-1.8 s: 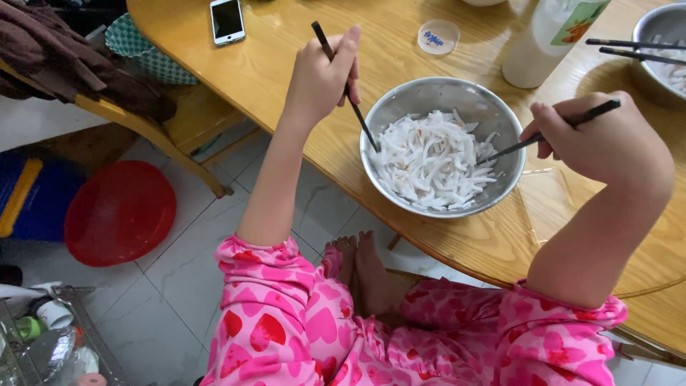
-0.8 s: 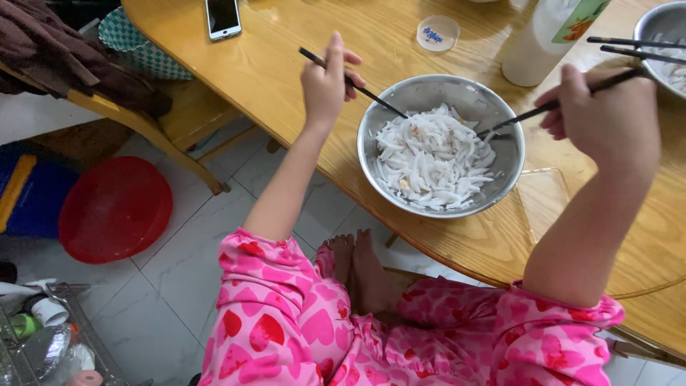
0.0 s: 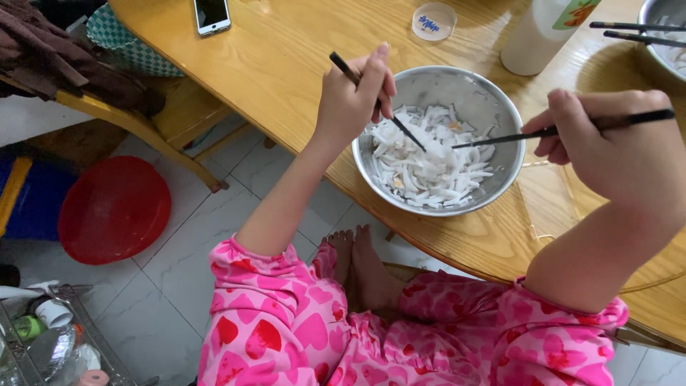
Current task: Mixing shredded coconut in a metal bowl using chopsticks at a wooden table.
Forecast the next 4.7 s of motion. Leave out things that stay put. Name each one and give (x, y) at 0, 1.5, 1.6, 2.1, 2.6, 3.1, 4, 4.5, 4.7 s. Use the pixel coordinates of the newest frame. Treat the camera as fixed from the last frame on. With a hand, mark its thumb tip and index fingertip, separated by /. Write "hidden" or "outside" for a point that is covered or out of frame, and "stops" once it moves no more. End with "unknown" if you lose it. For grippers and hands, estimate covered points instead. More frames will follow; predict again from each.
black chopstick: (378, 103) (333, 86) (328, 90) (344, 104) (384, 89) (441, 53) (430, 77) (389, 65) (373, 64)
black chopstick: (560, 131) (552, 119) (551, 123) (526, 95) (556, 97) (521, 103) (591, 116) (546, 108) (539, 100)
shredded coconut: (431, 157) (427, 156) (428, 156) (428, 154) (428, 153) (433, 148) (411, 156) (413, 152) (417, 153)
left hand: (385, 51)/(392, 99) (339, 31)/(343, 77) (327, 35)/(336, 77) (319, 61)/(340, 93) (390, 43)/(401, 82) (487, 23)/(480, 30) (452, 36)/(437, 84) (416, 14)/(403, 74) (374, 5)/(376, 51)
right hand: (561, 90)/(529, 122) (551, 84)/(525, 129) (547, 91)/(523, 137) (537, 65)/(502, 103) (565, 59)/(532, 94) (502, 87)/(497, 116) (604, 73)/(570, 100) (547, 74)/(529, 109) (533, 71)/(516, 102)

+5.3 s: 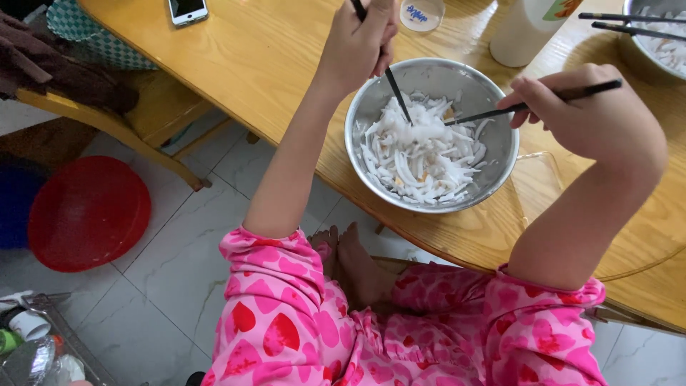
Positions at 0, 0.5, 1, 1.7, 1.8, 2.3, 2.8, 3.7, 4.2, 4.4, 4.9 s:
black chopstick: (384, 61) (414, 141) (423, 154) (363, 65) (356, 63) (361, 64) (358, 47) (354, 56) (336, 80) (355, 86) (362, 57)
black chopstick: (533, 104) (556, 170) (521, 136) (552, 115) (547, 131) (514, 98) (553, 94) (568, 114) (544, 124) (526, 110) (538, 88)
shredded coconut: (421, 149) (432, 160) (428, 168) (419, 144) stops
left hand: outside/(381, 40) (470, 104)/(419, 147) (437, 153)/(469, 174) (375, 36)/(400, 53) (363, 30)/(388, 47) (347, 27)/(373, 23) outside/(348, 12) (393, 20)/(410, 26) (348, 31)/(363, 48) (362, 41)/(376, 45) outside/(374, 3)
right hand: (518, 83)/(502, 114) (550, 147)/(522, 177) (488, 123)/(498, 154) (541, 86)/(523, 121) (533, 100)/(517, 135) (514, 70)/(488, 108) (592, 44)/(544, 80) (584, 73)/(558, 98) (536, 92)/(515, 131) (519, 82)/(499, 118) (543, 55)/(515, 84)

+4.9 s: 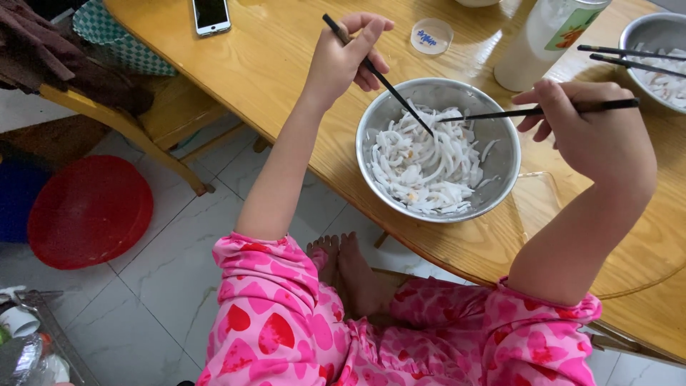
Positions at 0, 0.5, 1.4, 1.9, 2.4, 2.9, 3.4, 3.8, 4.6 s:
black chopstick: (378, 75) (414, 84) (406, 91) (418, 122) (398, 99) (412, 101) (413, 88) (373, 80) (382, 76)
black chopstick: (538, 112) (518, 105) (491, 102) (492, 122) (499, 106) (488, 104) (508, 93) (521, 106) (567, 99)
left hand: (379, 20)/(391, 29) (426, 24)/(435, 61) (398, 24)/(402, 70) (461, 62)/(423, 112) (422, 48)/(418, 90) (408, 50)/(414, 90) (431, 56)/(433, 93) (392, 4)/(386, 50) outside/(368, 44)
right hand: (543, 82)/(517, 107) (506, 69)/(485, 101) (506, 48)/(480, 103) (493, 59)/(491, 123) (510, 44)/(489, 107) (503, 58)/(473, 110) (561, 59)/(504, 95) (540, 38)/(504, 112) (638, 45)/(565, 100)

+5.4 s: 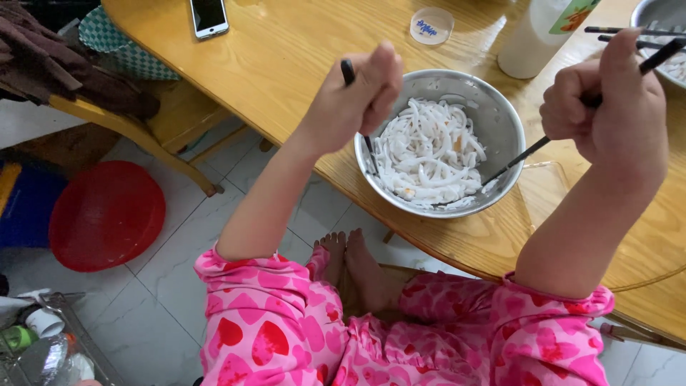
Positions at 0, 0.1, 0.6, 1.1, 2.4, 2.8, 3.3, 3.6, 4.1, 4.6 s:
black chopstick: (361, 119) (363, 114) (432, 158) (417, 150) (356, 92) (361, 94) (359, 75) (372, 80) (366, 97) (349, 99)
black chopstick: (581, 116) (585, 112) (512, 111) (537, 124) (523, 100) (516, 93) (569, 80) (548, 79) (576, 106) (533, 92)
left hand: (383, 52)/(380, 108) (396, 76)/(390, 125) (458, 133)/(454, 167) (456, 136)/(451, 173) (339, 20)/(349, 65) (318, 34)/(335, 67) (314, 18)/(335, 54) (335, 26)/(349, 53) (350, 6)/(351, 61) (313, 36)/(326, 66)
right hand: (632, 29)/(589, 116) (640, 33)/(590, 115) (542, 36)/(509, 113) (579, 54)/(537, 136) (553, 29)/(507, 105) (584, 25)/(521, 84) (638, 12)/(566, 63) (614, 14)/(551, 66) (650, 37)/(564, 108) (575, 16)/(522, 79)

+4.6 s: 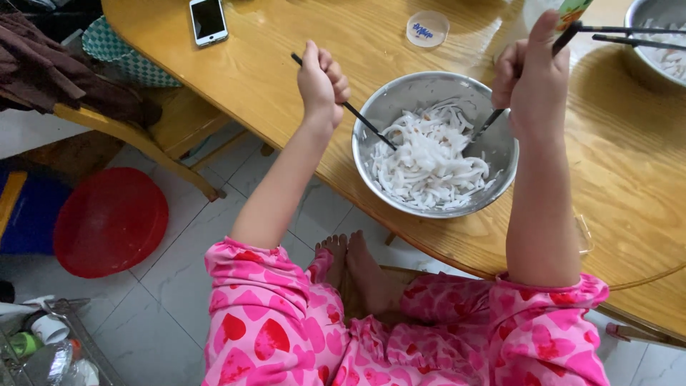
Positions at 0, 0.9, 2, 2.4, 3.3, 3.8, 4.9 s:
black chopstick: (344, 102) (336, 88) (382, 96) (346, 82) (379, 113) (403, 148) (351, 90)
black chopstick: (520, 90) (519, 95) (563, 88) (528, 84) (548, 98) (479, 118) (518, 97)
left hand: (308, 41)/(321, 70) (318, 16)/(326, 62) (353, 37)/(370, 78) (314, 22)/(332, 59) (367, 42)/(372, 93) (427, 114)/(412, 157) (349, 22)/(347, 65)
right hand: (555, 15)/(509, 78) (547, 23)/(504, 96) (671, 38)/(586, 85) (587, 15)/(529, 67) (607, 22)/(549, 99) (484, 49)/(466, 122) (530, 22)/(500, 100)

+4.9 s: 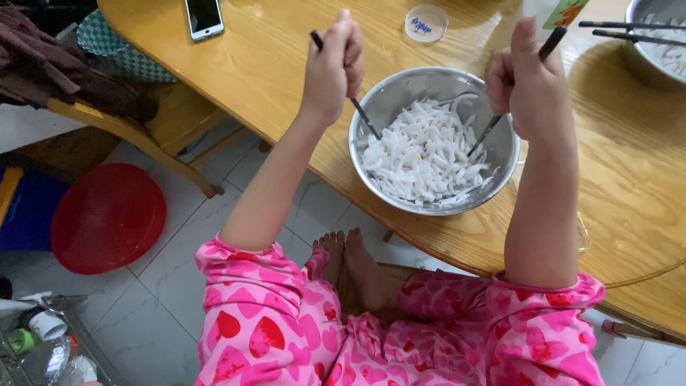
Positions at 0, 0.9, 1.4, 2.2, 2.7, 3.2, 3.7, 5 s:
black chopstick: (346, 87) (348, 82) (336, 106) (380, 105) (336, 92) (399, 109) (397, 107) (406, 101)
black chopstick: (516, 93) (546, 79) (510, 91) (508, 82) (501, 94) (450, 95) (503, 117) (535, 104)
left hand: (344, 17)/(343, 61) (297, 20)/(317, 62) (317, 30)/(321, 68) (364, 54)/(372, 94) (319, 14)/(326, 59) (397, 64)/(409, 77) (413, 72)/(423, 68) (411, 82)/(419, 79)
right hand: (527, 17)/(497, 96) (624, 12)/(556, 69) (536, 10)/(498, 80) (531, 38)/(483, 91) (523, 17)/(490, 90) (433, 68)/(437, 90) (479, 103)/(473, 121) (523, 79)/(513, 111)

